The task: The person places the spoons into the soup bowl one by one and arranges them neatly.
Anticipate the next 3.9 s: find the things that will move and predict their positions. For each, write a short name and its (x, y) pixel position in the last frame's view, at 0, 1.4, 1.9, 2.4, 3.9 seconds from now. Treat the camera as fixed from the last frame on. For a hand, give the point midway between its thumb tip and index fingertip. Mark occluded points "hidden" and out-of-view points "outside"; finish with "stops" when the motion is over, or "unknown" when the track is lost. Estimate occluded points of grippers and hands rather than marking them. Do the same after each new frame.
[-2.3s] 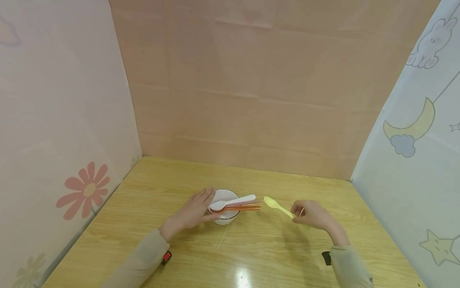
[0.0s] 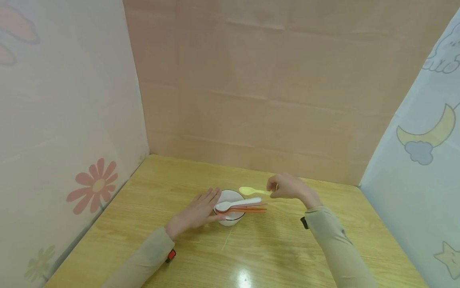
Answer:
yellow plastic spoon: (256, 191) (240, 197) (236, 199) (233, 200) (232, 202)
right hand: (274, 196) (259, 197) (255, 198) (251, 198) (255, 196)

